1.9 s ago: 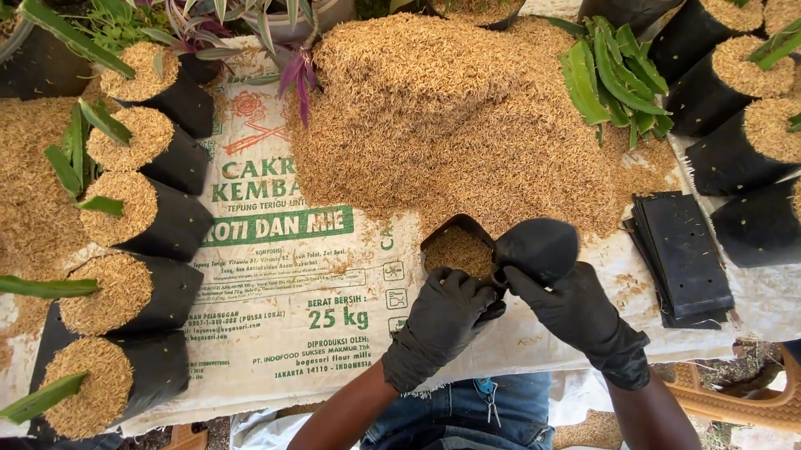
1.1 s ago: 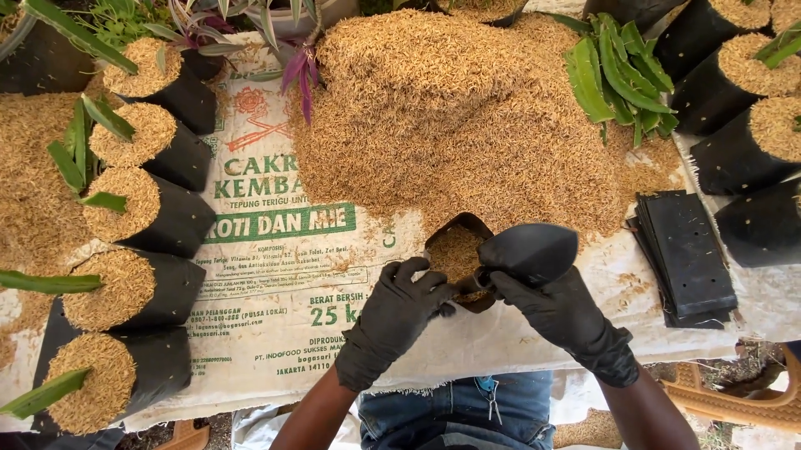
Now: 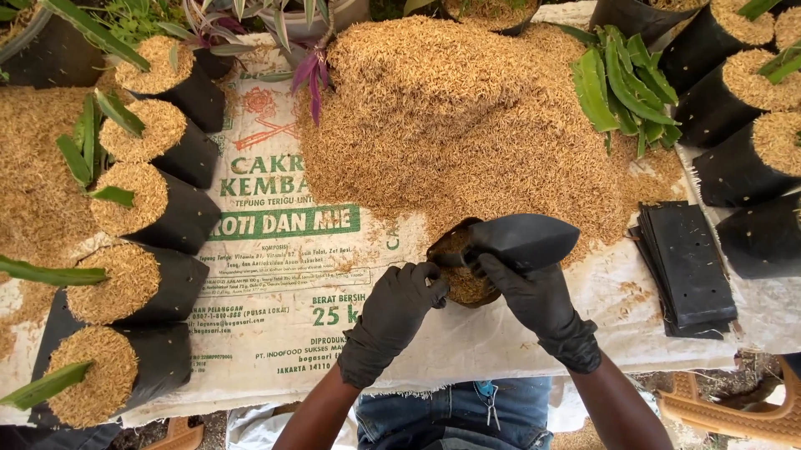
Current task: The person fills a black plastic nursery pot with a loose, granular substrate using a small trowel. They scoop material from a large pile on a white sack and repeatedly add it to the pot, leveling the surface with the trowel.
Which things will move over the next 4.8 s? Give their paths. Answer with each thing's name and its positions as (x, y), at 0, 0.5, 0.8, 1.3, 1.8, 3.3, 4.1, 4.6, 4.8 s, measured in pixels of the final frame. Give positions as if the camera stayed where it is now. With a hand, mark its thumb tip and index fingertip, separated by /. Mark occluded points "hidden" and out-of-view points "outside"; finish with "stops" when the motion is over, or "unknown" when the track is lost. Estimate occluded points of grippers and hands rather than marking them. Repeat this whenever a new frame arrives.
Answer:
small black trowel: (511, 244) (526, 235) (522, 239) (539, 243) (545, 249) (537, 244) (541, 246) (517, 262) (508, 262)
left hand: (451, 283)/(433, 273) (448, 283)/(434, 277) (492, 327)/(478, 292) (498, 307)/(494, 298) (509, 316)/(498, 299) (444, 294)/(441, 288) (444, 292)/(438, 285) stops
right hand: (482, 254)/(486, 253) (491, 244)/(503, 226) (488, 243)/(497, 221) (522, 265)/(512, 256) (528, 274)/(520, 269) (505, 256)/(515, 251) (519, 256)/(519, 263) (503, 285)/(506, 293) (489, 287)/(490, 282)

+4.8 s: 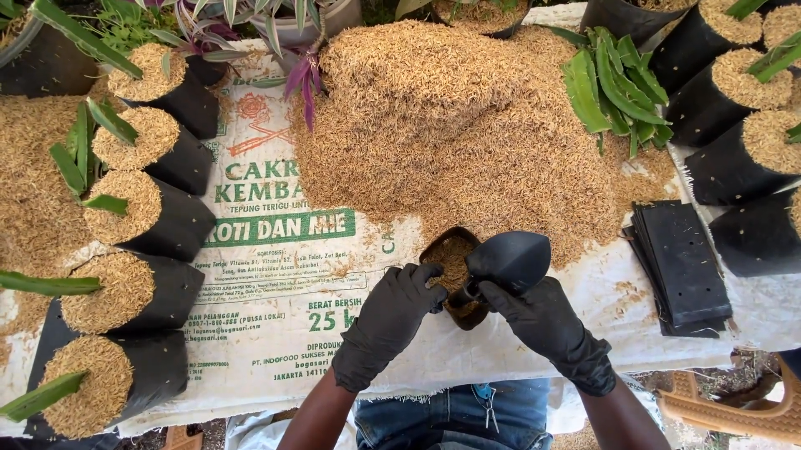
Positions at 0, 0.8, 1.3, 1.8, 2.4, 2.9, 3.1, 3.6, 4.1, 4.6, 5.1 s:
small black trowel: (503, 265) (527, 252) (530, 257) (530, 258) (526, 257) (522, 252) (519, 248) (493, 258) (519, 256) (526, 262) (541, 260)
left hand: (443, 292)/(436, 288) (462, 333)/(449, 298) (466, 318)/(472, 314) (473, 321)/(477, 308) (484, 321)/(486, 305) (458, 326)/(463, 291) (427, 303)/(442, 291) (429, 291)/(431, 293) (432, 292)/(434, 294) (433, 294)/(437, 296) (435, 298)/(437, 291)
right hand: (485, 290)/(485, 285) (504, 265)/(507, 269) (512, 280)/(512, 273) (513, 285)/(518, 294) (511, 282)/(513, 286) (505, 272)/(507, 263) (498, 262)/(498, 242) (466, 263)/(464, 242) (498, 282)/(498, 288) (489, 287)/(491, 279) (500, 279)/(508, 265)

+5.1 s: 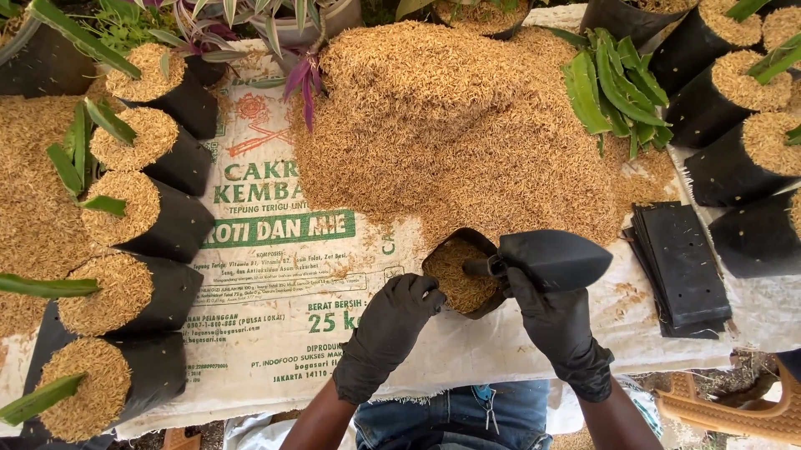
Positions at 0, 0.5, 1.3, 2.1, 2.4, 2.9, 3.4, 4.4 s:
small black trowel: (541, 260) (516, 257) (591, 243) (548, 240) (533, 231) (550, 241) (548, 258) (538, 262)
left hand: (435, 298)/(436, 292) (434, 301)/(434, 291) (474, 333)/(467, 300) (460, 324)/(458, 303) (451, 320)/(451, 297) (437, 304)/(440, 296) (426, 304)/(436, 303) (426, 301)/(438, 296)
right hand: (500, 279)/(508, 265) (486, 283)/(490, 277) (590, 274)/(580, 247) (568, 251)/(572, 238) (550, 240)/(560, 223) (588, 263)/(580, 251) (591, 293)/(584, 261) (589, 307)/(592, 271)

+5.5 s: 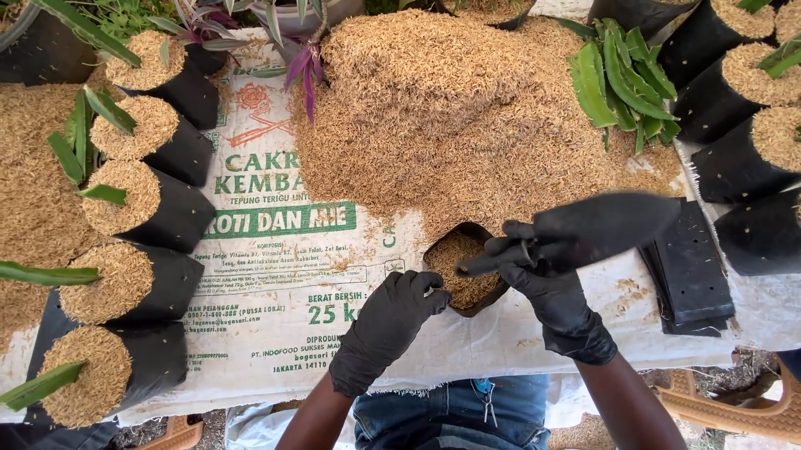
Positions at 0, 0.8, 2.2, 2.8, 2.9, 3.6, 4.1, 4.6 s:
small black trowel: (578, 234) (529, 260) (519, 245) (548, 249) (552, 252) (528, 260) (500, 262) (498, 251)
left hand: (439, 299)/(438, 294) (445, 305)/(441, 289) (453, 306)/(449, 291) (491, 300)/(500, 290) (498, 305)/(510, 285) (450, 319)/(456, 287) (436, 288)/(442, 293) (454, 289)/(440, 282)
right hand: (514, 244)/(495, 236) (472, 268)/(482, 251) (476, 251)/(486, 235) (517, 257)/(515, 241) (519, 263)/(519, 249) (500, 283)/(500, 267) (461, 277)/(470, 260) (474, 271)/(481, 249)

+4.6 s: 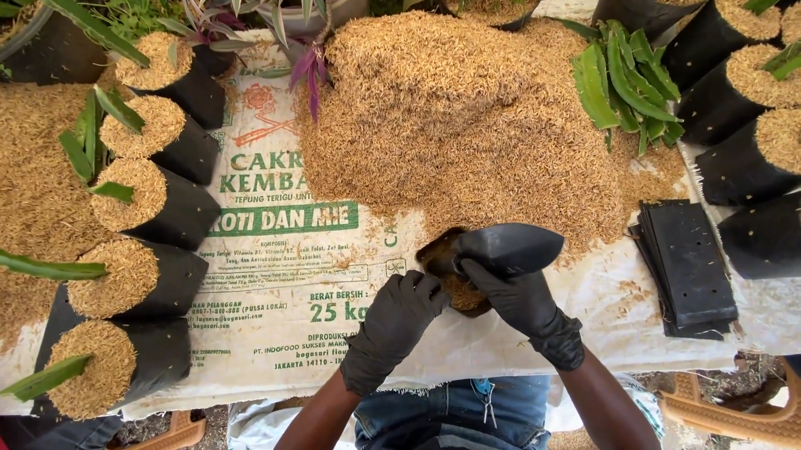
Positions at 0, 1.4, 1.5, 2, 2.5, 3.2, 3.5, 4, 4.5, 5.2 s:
small black trowel: (498, 251) (535, 253) (528, 251) (531, 249) (543, 263) (522, 262) (527, 259) (589, 240) (571, 238) (545, 289)
left hand: (454, 289)/(440, 282) (442, 312)/(455, 295) (447, 317)/(457, 306) (443, 319)/(463, 312) (453, 326)/(463, 306) (434, 304)/(444, 305) (430, 302)/(444, 300) (438, 306)/(444, 285) (437, 303)/(444, 282) (424, 296)/(436, 295)
right hand: (474, 271)/(481, 249) (500, 258)/(503, 239) (490, 258)/(494, 241) (496, 251)/(499, 233) (506, 265)/(506, 250) (487, 276)/(483, 257) (491, 269)/(485, 250) (555, 250)/(549, 219) (594, 253)/(563, 248) (581, 321)/(579, 302)

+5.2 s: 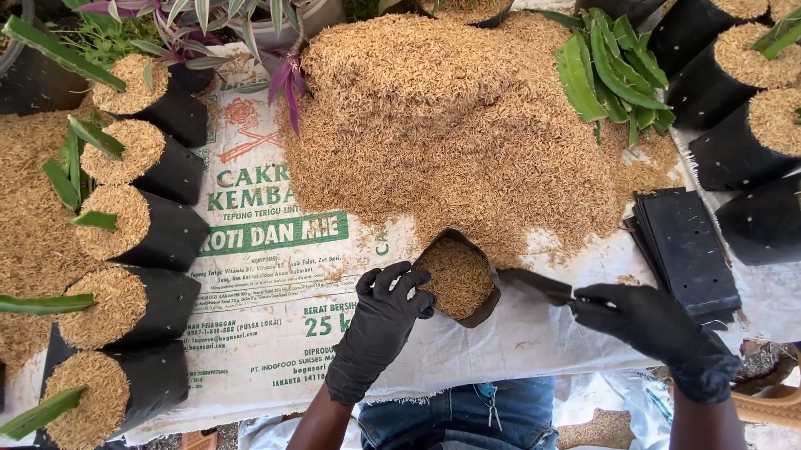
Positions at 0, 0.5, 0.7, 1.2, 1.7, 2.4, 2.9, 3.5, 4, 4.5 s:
small black trowel: (541, 288) (510, 236) (501, 230) (501, 223) (513, 254) (486, 273) (531, 286) (543, 196) (508, 250) (503, 251)
black plastic nursery pot: (457, 278) (453, 275) (453, 272) (448, 272) stops
left hand: (417, 303)/(428, 302) (429, 302)/(431, 295) (416, 304)/(428, 303) (430, 303)/(416, 292) (407, 302)/(417, 298) (400, 309)/(418, 284) (399, 303)/(423, 282) (419, 307)/(420, 293) (426, 305)/(419, 293) (434, 307)/(422, 293)
right hand: (578, 319)/(575, 299) (517, 259)/(514, 231) (501, 246)/(506, 226) (529, 247)/(537, 221) (562, 285)/(551, 258) (528, 298)/(526, 261) (588, 322)/(578, 281) (539, 252)/(526, 235) (476, 271)/(482, 245) (463, 260)/(468, 248)

